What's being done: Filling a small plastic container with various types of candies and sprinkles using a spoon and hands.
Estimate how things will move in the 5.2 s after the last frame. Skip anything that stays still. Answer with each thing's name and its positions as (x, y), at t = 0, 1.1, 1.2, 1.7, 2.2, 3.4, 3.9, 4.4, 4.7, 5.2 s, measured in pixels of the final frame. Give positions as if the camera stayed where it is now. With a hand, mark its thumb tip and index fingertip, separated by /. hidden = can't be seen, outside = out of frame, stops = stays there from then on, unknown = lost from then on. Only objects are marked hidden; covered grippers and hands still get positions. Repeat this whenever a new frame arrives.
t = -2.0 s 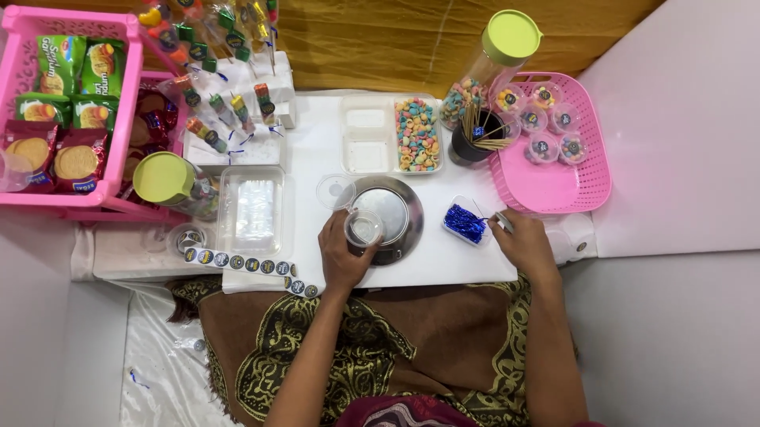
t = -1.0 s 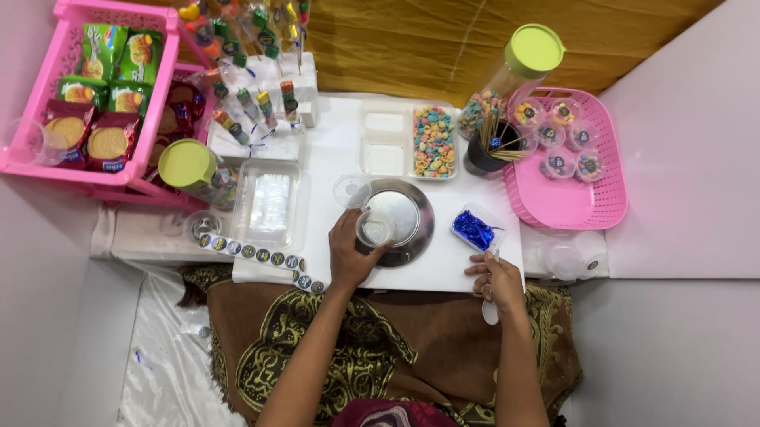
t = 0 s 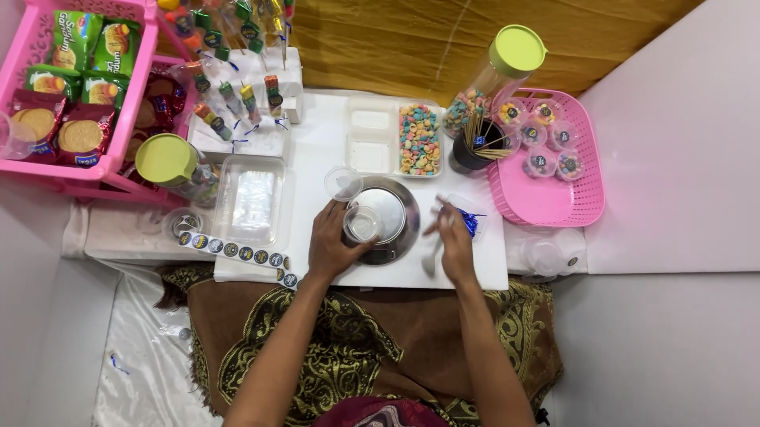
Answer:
small clear plastic cup with hinged lid: (361, 224) (362, 226) (362, 226) (362, 225) (361, 223) (363, 220) (364, 209) (366, 201) (372, 196) (378, 186)
white plastic spoon: (437, 246) hidden hidden (434, 162) (422, 134) (425, 162) (421, 165) stops
white compartment tray with colorful candies: (394, 139) (384, 133) (378, 133) (373, 138) stops
left hand: (380, 239)/(357, 208) (379, 243)/(356, 209) (378, 242)/(356, 210) (380, 241)/(356, 208) (378, 240)/(355, 206) (378, 235)/(355, 198) (380, 236)/(351, 192) (381, 202)/(354, 167) (385, 202)/(365, 178) (389, 190)/(375, 175)
right hand: (444, 217)/(437, 200) (418, 126)/(414, 120) (413, 129)/(409, 118) (405, 141)/(401, 122) (433, 123)/(412, 118) (429, 167)/(427, 158) (424, 168)/(422, 161) stops

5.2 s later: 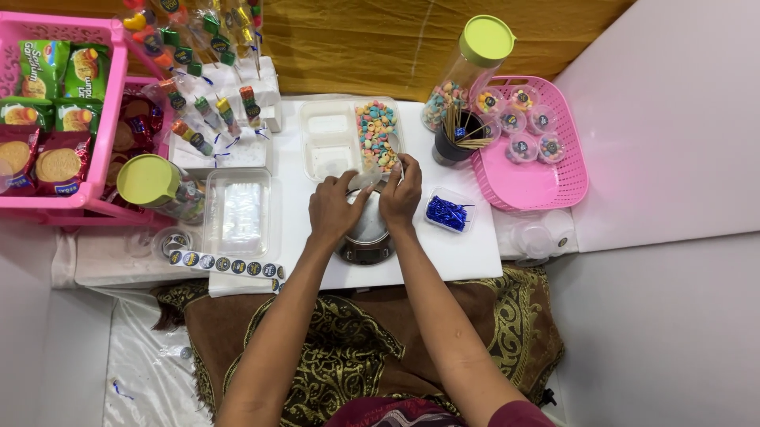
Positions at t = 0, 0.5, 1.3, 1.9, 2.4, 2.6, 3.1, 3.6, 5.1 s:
small clear plastic cup with hinged lid: (361, 185) (358, 210) (358, 213) (352, 215) stops
white plastic spoon: (399, 160) (397, 158) (401, 158) (402, 158) (402, 155) (407, 154) (408, 161) (403, 187) (409, 159)
left hand: (373, 189)/(357, 175) (379, 218)/(349, 199) (377, 223)/(358, 190) (372, 221)/(346, 191) stops
right hand: (399, 163)/(398, 154) (400, 162)/(398, 155) (402, 163)/(401, 156) (406, 163)/(403, 155) (410, 156)/(404, 152) (417, 157)/(409, 153) (417, 161)/(411, 157) (423, 189)/(414, 184) (413, 157)/(409, 157)

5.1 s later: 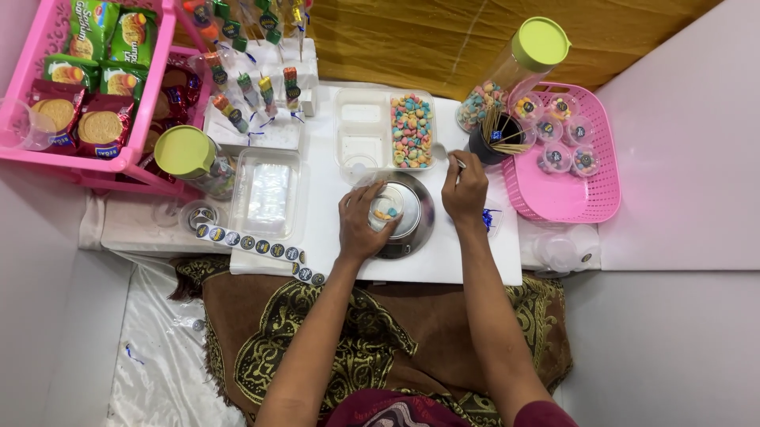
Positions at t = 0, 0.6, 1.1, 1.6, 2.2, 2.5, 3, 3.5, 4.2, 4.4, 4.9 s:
white plastic spoon: (450, 158) (429, 167) (447, 161) (424, 195) (439, 157) (438, 159) (444, 162) (422, 184) (439, 151) (434, 160) (438, 162)
right hand: (454, 156)/(449, 155) (433, 166)/(430, 161) (458, 159)/(450, 157) (435, 193)/(427, 192) (443, 152)/(437, 155) (449, 156)/(441, 157) (460, 160)/(452, 160) (434, 181)/(428, 178) (445, 156)/(440, 149) (438, 160)/(431, 153) (443, 164)/(437, 157)

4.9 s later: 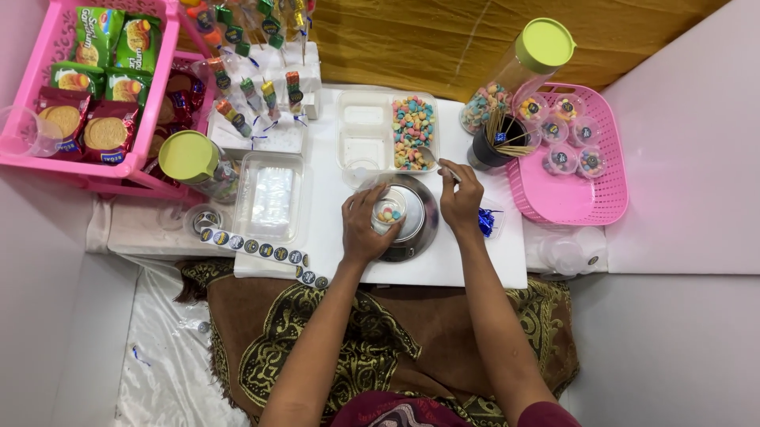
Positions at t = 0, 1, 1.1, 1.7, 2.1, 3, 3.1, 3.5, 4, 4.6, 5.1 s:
white plastic spoon: (439, 165) (453, 172) (449, 178) (426, 196) (418, 205) (443, 162) (443, 158) (445, 157) (454, 158) (436, 189) (441, 166)
right hand: (445, 167)/(438, 160) (468, 171)/(460, 166) (466, 178)/(457, 173) (439, 198)/(433, 191) (430, 207)/(424, 202) (447, 163)/(442, 160) (450, 159)/(443, 156) (454, 160)/(445, 157) (466, 158)/(460, 156) (441, 186)/(434, 182) (447, 164)/(442, 161)

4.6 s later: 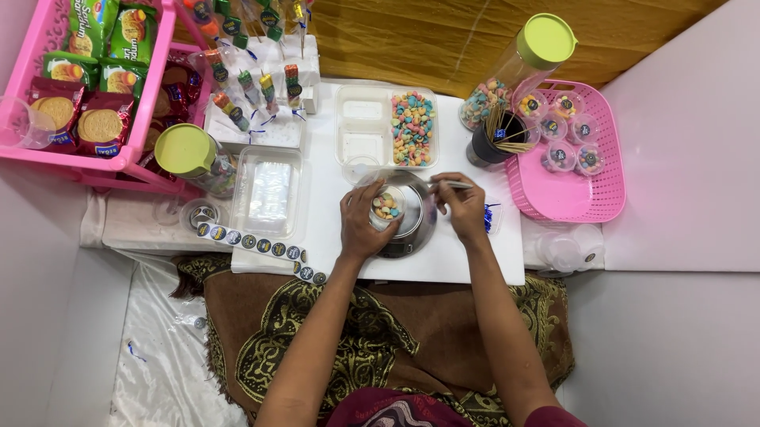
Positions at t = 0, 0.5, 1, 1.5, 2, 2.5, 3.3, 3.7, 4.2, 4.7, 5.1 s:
white plastic spoon: (436, 184) (441, 161) (443, 155) (447, 156) (442, 156) (447, 161) (422, 165) (447, 151) (448, 155) (445, 172) (427, 204)
right hand: (441, 181)/(434, 177) (447, 159)/(442, 155) (450, 156)/(443, 152) (455, 156)/(449, 153) (448, 155)/(441, 151) (457, 159)/(450, 157) (430, 161)/(421, 158) (454, 152)/(448, 148) (455, 155)/(449, 151) (457, 171)/(449, 170) (436, 205)/(428, 201)

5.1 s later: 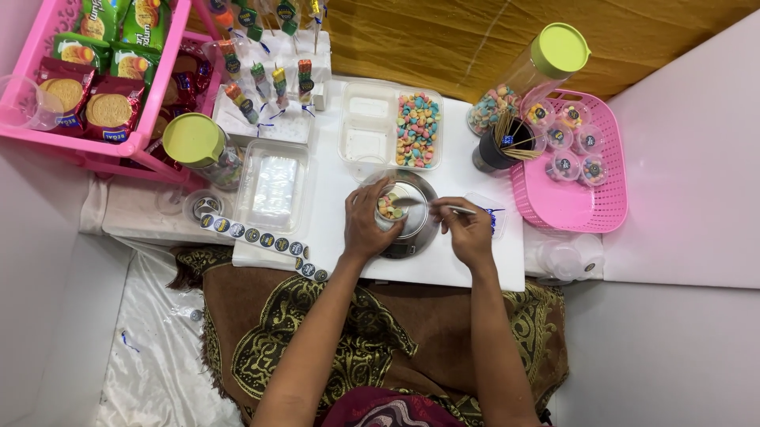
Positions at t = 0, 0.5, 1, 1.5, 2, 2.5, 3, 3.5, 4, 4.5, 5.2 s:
white plastic spoon: (432, 205) (419, 214) (447, 161) (451, 160) (453, 161) (453, 160) (440, 161) (450, 170) (437, 196) (419, 198) (436, 152)
right hand: (441, 206)/(434, 203) (423, 209)/(417, 207) (455, 160)/(449, 158) (459, 163)/(454, 159) (461, 162)/(457, 159) (462, 163)/(458, 160) (448, 162)/(445, 159) (459, 168)/(456, 168) (445, 195)/(439, 190) (428, 191)/(423, 190) (443, 151)/(438, 148)

